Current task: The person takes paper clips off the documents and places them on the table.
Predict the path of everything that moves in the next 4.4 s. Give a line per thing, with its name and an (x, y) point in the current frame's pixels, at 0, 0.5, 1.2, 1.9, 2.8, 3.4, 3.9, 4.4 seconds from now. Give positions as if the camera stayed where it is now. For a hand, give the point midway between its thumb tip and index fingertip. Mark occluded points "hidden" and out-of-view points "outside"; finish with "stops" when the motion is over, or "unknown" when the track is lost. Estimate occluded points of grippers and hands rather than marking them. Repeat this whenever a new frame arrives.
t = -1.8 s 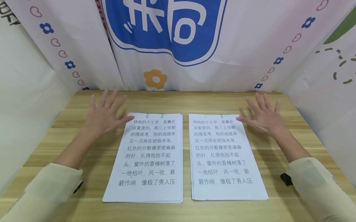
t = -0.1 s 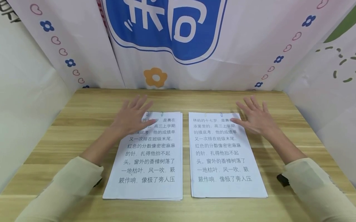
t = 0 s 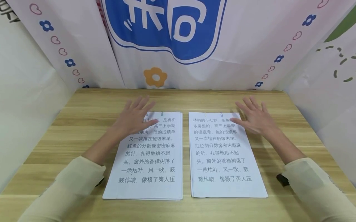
left hand: (151, 111) (150, 112) (142, 114) (139, 114) (136, 115) (135, 115) (134, 114) (133, 112)

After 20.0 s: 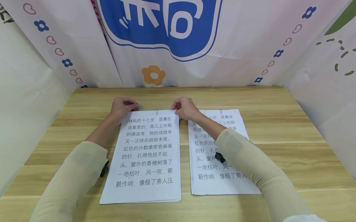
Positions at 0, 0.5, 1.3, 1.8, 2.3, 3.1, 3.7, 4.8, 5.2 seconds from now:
left hand: (133, 105) (133, 105) (130, 104) (129, 104) (130, 105) (139, 107) (148, 110) (152, 110) (152, 110)

